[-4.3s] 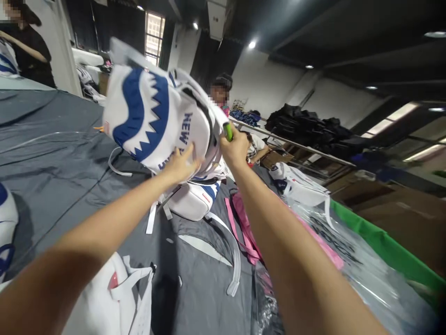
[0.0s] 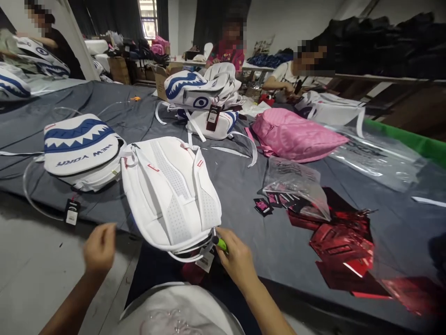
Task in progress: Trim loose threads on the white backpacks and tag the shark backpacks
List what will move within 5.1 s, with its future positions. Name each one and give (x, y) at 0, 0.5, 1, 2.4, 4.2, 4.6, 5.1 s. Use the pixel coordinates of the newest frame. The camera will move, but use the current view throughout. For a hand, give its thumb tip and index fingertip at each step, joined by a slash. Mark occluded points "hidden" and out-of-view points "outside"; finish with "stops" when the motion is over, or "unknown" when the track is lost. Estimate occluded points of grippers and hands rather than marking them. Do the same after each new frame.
white backpack with red strap labels: (171, 195) (170, 195) (177, 215) (203, 229) hidden (187, 230) (200, 246)
green thread trimming tool: (221, 244) (175, 213) (212, 206) (300, 289) hidden (235, 253) (227, 233)
left hand: (112, 230)/(116, 226) (174, 217)/(179, 205) (189, 262)/(197, 246) (232, 229)/(230, 225) unknown
right hand: (221, 242)/(212, 228) (186, 210)/(180, 206) (210, 210)/(222, 203) (287, 273)/(269, 258) unknown

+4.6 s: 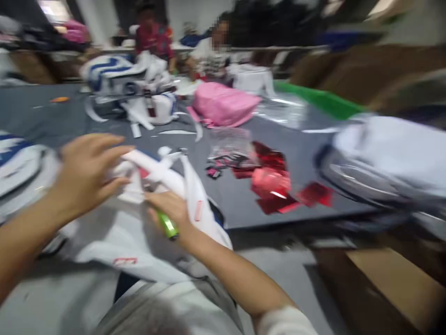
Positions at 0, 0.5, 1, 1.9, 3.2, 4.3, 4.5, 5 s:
white backpack with red strap labels: (139, 223) (139, 228) (146, 222) (149, 217) (142, 216) (143, 216) (144, 217) (152, 225)
green thread trimming tool: (166, 223) (158, 209) (165, 178) (166, 187) (162, 195) (160, 195) (159, 194) (142, 196)
left hand: (134, 182)/(138, 149) (139, 191)/(154, 156) (146, 178)/(156, 157) (154, 183)/(163, 159) (152, 178)/(160, 158) (152, 178)/(160, 159) (149, 181)/(160, 158) (126, 183)/(143, 155)
right hand: (142, 218)/(134, 208) (150, 197)/(145, 183) (161, 189)/(161, 166) (160, 188)/(159, 187) (156, 196)/(154, 191) (155, 195)/(152, 192) (155, 195)/(152, 191) (138, 197)/(132, 191)

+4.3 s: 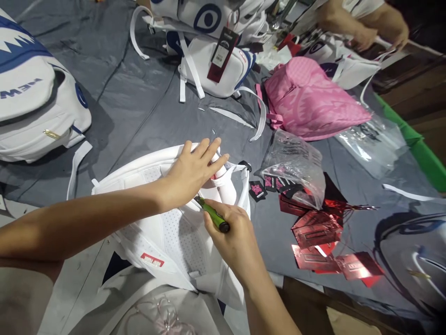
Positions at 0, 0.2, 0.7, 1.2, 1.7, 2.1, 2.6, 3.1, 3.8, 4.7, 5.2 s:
white backpack with red strap labels: (178, 225) (179, 227) (191, 251) (188, 244) (189, 242) (187, 242) (188, 239) (188, 234) (190, 237) (189, 237) (183, 240)
green thread trimming tool: (213, 214) (210, 211) (192, 210) (202, 209) (202, 206) (195, 201) (198, 202) (201, 202) (202, 202) (282, 220) (280, 198)
left hand: (202, 176)/(227, 155) (197, 178)/(227, 155) (173, 177)/(214, 146) (180, 171)/(217, 148) (177, 175)/(212, 139) (178, 174)/(210, 140) (178, 172)/(210, 140) (178, 171)/(210, 141) (178, 169)/(209, 141) (178, 168)/(208, 141) (180, 166)/(208, 140)
right hand: (205, 210)/(201, 201) (205, 210)/(200, 199) (187, 210)/(180, 195) (195, 210)/(188, 194) (193, 206)/(187, 191) (190, 201)/(185, 188) (191, 202)/(187, 188) (192, 204)/(187, 187) (191, 202)/(184, 187) (259, 195)/(259, 196) (268, 197)/(273, 199)

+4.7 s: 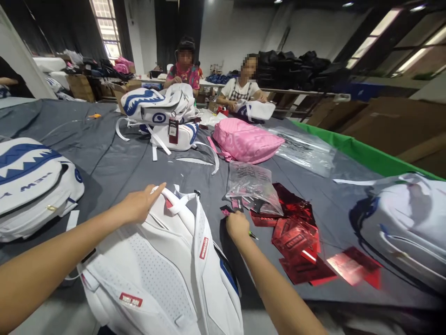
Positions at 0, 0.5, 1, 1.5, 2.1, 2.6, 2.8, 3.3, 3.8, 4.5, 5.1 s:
white backpack with red strap labels: (160, 265) (156, 269) (160, 275) (152, 256) (151, 252) (142, 253) (141, 254) (134, 254) stops
green thread trimming tool: (252, 234) (245, 215) (263, 215) (198, 221) (185, 217) (171, 221) (162, 224) (153, 223) (145, 211) (146, 202) (147, 202)
small black and pink tag: (236, 203) (236, 203) (244, 206) (178, 218) (172, 214) (161, 219) (156, 221) hidden hidden hidden hidden
left hand: (145, 207)/(164, 185) (146, 205)/(163, 184) (144, 208)/(163, 184) (142, 206)/(162, 185) (143, 205)/(162, 186) (142, 206)/(147, 186) (136, 213)/(136, 193) (131, 217)/(135, 199) stops
right hand: (227, 217)/(228, 219) (235, 217)/(242, 218) (245, 210)/(248, 212) (187, 218)/(185, 222) (178, 213)/(177, 215) (173, 225)/(165, 224) (166, 229)/(158, 226) (158, 225)/(154, 221) (146, 213)/(143, 212) (143, 207)/(143, 205) (145, 207)/(141, 204)

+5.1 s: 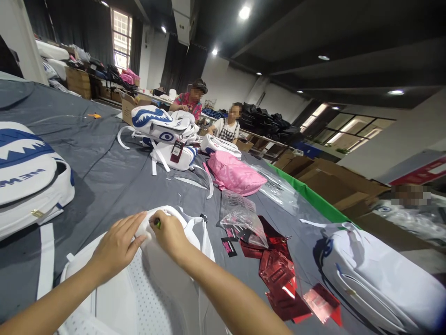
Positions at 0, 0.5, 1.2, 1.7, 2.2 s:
white backpack with red strap labels: (143, 284) (143, 278) (150, 280) (164, 314) outside
green thread trimming tool: (157, 222) (157, 232) (153, 238) (242, 283) outside
left hand: (143, 237)/(147, 215) (144, 237)/(147, 215) (141, 238)/(144, 215) (149, 248)/(144, 244) outside
right hand: (155, 228)/(151, 224) (159, 231)/(153, 231) (156, 235)/(153, 231) (214, 286)/(204, 281) outside

